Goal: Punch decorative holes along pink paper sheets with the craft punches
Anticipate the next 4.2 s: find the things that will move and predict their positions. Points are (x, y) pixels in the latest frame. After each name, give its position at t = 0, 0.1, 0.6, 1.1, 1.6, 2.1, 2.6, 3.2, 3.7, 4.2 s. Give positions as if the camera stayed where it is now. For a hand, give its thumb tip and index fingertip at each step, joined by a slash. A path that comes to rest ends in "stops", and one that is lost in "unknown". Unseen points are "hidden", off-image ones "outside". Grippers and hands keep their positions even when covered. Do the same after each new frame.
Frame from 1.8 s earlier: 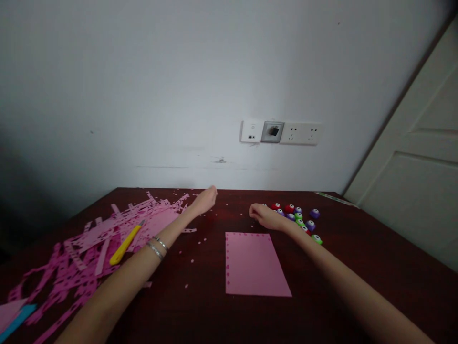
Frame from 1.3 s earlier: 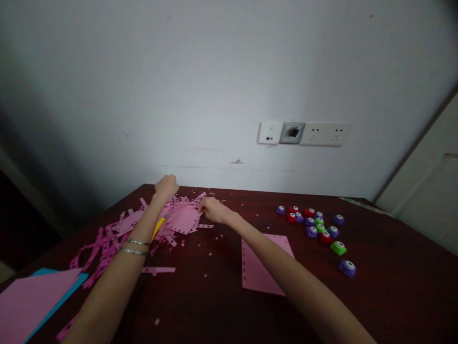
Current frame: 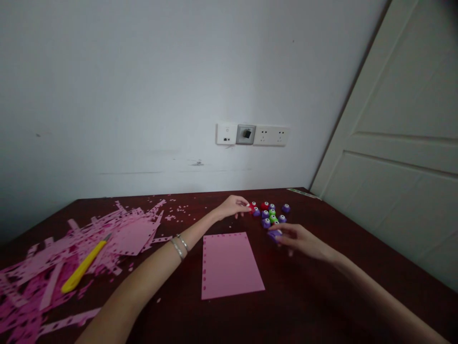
red craft punch: (251, 207) (246, 205) (227, 202) (213, 196) stops
purple craft punch: (275, 233) (264, 222) (240, 204) (227, 196) stops
purple craft punch: (242, 209) (242, 209) (242, 209) (242, 209) (242, 208) (229, 197) (215, 200) stops
purple craft punch: (256, 212) (256, 212) (256, 212) (255, 211) (254, 211) (237, 193) (232, 198) stops
red craft punch: (252, 206) (252, 206) (252, 206) (252, 206) (252, 206) hidden hidden (252, 206) (236, 197) (216, 201)
red craft punch: (265, 205) (265, 205) (265, 205) (265, 205) (265, 205) (265, 205) (265, 205) (255, 199) (247, 194) (241, 196)
left hand: (250, 211)/(249, 209) (244, 205)/(246, 205) (224, 202)/(227, 201) (214, 199)/(215, 196) (244, 212)/(246, 206) (227, 197)/(231, 197) (218, 202)/(218, 201) (254, 212)/(254, 202) (235, 197)/(240, 193) (213, 203)/(219, 198)
right hand: (276, 238)/(269, 231) (270, 223)/(261, 218) (244, 204)/(238, 202) (227, 198)/(227, 196) (258, 213)/(252, 212) (242, 194)/(237, 191) (230, 202)/(232, 196) (263, 205)/(258, 201) (250, 196)/(246, 191) (238, 198)/(238, 195)

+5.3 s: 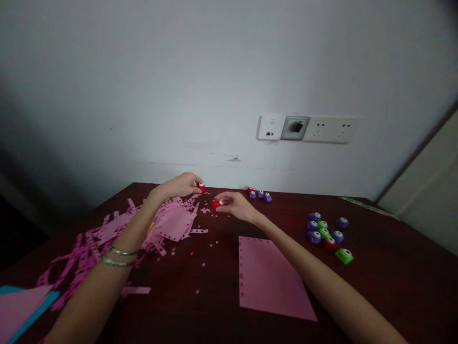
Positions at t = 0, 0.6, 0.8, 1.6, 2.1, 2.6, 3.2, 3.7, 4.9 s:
red craft punch: (200, 188) (194, 193) (201, 197) (202, 199) (204, 200) (203, 200) (200, 192) (204, 190) (220, 193)
red craft punch: (216, 204) (219, 191) (226, 193) (245, 198) (252, 200) (257, 201) stops
left hand: (199, 191)/(202, 192) (190, 195)/(199, 191) (197, 198)/(205, 193) (198, 200)/(205, 194) (199, 200)/(207, 195) (200, 202)/(206, 196) (199, 193)/(202, 190) (203, 193)/(204, 188) (222, 197)/(220, 187)
right hand: (218, 209)/(216, 200) (216, 194)/(217, 187) (218, 198)/(222, 196) (243, 204)/(242, 197) (251, 200)/(252, 195) (208, 205)/(206, 203) (205, 199)/(204, 196) (206, 196)/(205, 194) (238, 217)/(241, 222)

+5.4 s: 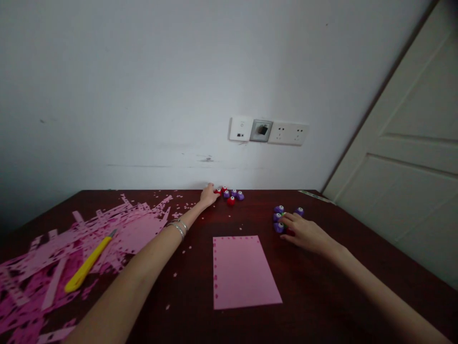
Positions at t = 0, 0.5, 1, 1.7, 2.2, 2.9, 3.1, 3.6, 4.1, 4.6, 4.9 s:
purple craft punch: (278, 227) (269, 208) (257, 212) (209, 191) (211, 194) (214, 196) stops
red craft punch: hidden hidden hidden (291, 229) (291, 210) (246, 202) (238, 191) (234, 189) (232, 191) (231, 194) (231, 195)
left hand: (220, 195)/(215, 186) (224, 189)/(226, 185) (262, 220)/(259, 215) (213, 193)/(211, 190) (214, 195)/(213, 194) (217, 198)/(217, 193) (220, 190)/(219, 187) (230, 192)/(235, 191) (229, 194)/(230, 196) (230, 195)/(228, 200) (228, 196)/(228, 199)
right hand: (283, 233)/(277, 223) (272, 212)/(265, 208) (257, 220)/(253, 210) (289, 233)/(292, 229) (291, 208)/(282, 216) (250, 199)/(244, 201) (241, 188)/(236, 191) (237, 185)/(233, 189) (234, 187)/(230, 192) (231, 189)/(229, 195) (230, 190)/(229, 197)

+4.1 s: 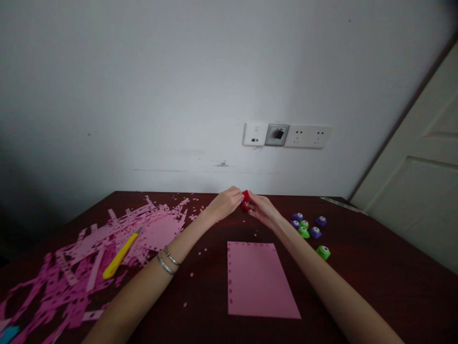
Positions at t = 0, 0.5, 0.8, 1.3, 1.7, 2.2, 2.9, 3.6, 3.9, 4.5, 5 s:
red craft punch: (246, 197) (245, 199) (245, 200) (245, 196) (247, 203) (266, 206) (262, 204) stops
purple craft punch: (295, 225) (295, 225) (295, 225) (295, 225) (295, 225) (295, 225) (295, 225) (283, 205) (259, 207) (240, 207) (242, 205)
green craft punch: (303, 232) (303, 232) (303, 232) (303, 232) hidden hidden (304, 234) (313, 217) (303, 219) (256, 211) (259, 209)
left hand: (244, 199)/(244, 201) (244, 200)/(243, 204) (243, 201)/(242, 204) (230, 196)/(231, 197) (160, 206)/(160, 207) (171, 207)/(167, 210) (278, 227)/(276, 217) (282, 204)/(285, 208) (257, 211)/(259, 212) (242, 212)/(241, 206) (286, 220)/(284, 212)
right hand: (248, 192)/(245, 197) (245, 194)/(243, 200) (245, 195)/(243, 202) (247, 192)/(244, 196) (244, 202)/(244, 205) (262, 209)/(266, 211) (307, 235)/(299, 224) (310, 220)/(303, 220) (307, 221)/(294, 218) (254, 213)/(260, 211) (321, 256)/(321, 246)

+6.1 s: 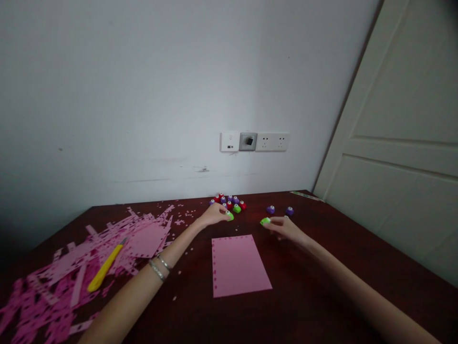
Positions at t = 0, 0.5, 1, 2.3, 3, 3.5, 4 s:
green craft punch: (229, 215) (232, 207) (232, 205) (232, 205) (232, 205) (232, 205) hidden
green craft punch: (266, 222) (240, 207) stops
purple craft punch: (270, 209) (270, 209) (273, 209) (229, 207) stops
purple craft punch: (285, 220) (285, 220) (286, 217) (243, 206) (240, 208) stops
purple craft punch: (289, 211) (289, 211) (289, 211) (289, 211) (290, 210) (265, 196) hidden
left hand: (234, 218)/(231, 219) (232, 210)/(232, 207) (277, 216)/(270, 207) (232, 210)/(230, 210) (197, 207)/(199, 202) (191, 211)/(194, 207) (193, 209)/(196, 204)
right hand: (265, 222)/(265, 226) (239, 212)/(244, 209) (283, 221)/(288, 218) (238, 209)/(243, 207) (287, 213)/(291, 203) (270, 193)/(263, 196) (242, 209)/(247, 199)

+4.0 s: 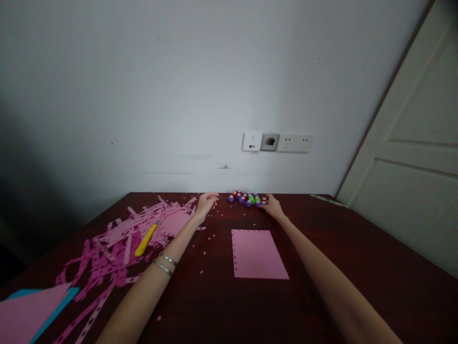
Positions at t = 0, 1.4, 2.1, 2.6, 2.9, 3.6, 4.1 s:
yellow utility knife: (146, 239) (143, 233) (259, 230) (278, 238) (276, 239) (301, 231) (292, 246)
light pink punched paper sheet: (257, 253) (257, 253) (257, 253) (258, 252) (258, 249) (262, 258) (260, 263)
left hand: (216, 199)/(219, 196) (148, 232)/(146, 229) (262, 232)/(262, 234) (267, 289)/(263, 259) (259, 274)/(255, 271) (242, 259)/(248, 261) (260, 274)/(263, 254)
right hand: (260, 206)/(265, 196) (276, 223)/(272, 220) (257, 220)/(246, 222) (271, 224)/(272, 233) (267, 226)/(270, 235) (293, 223)/(290, 224) (289, 249)/(284, 237)

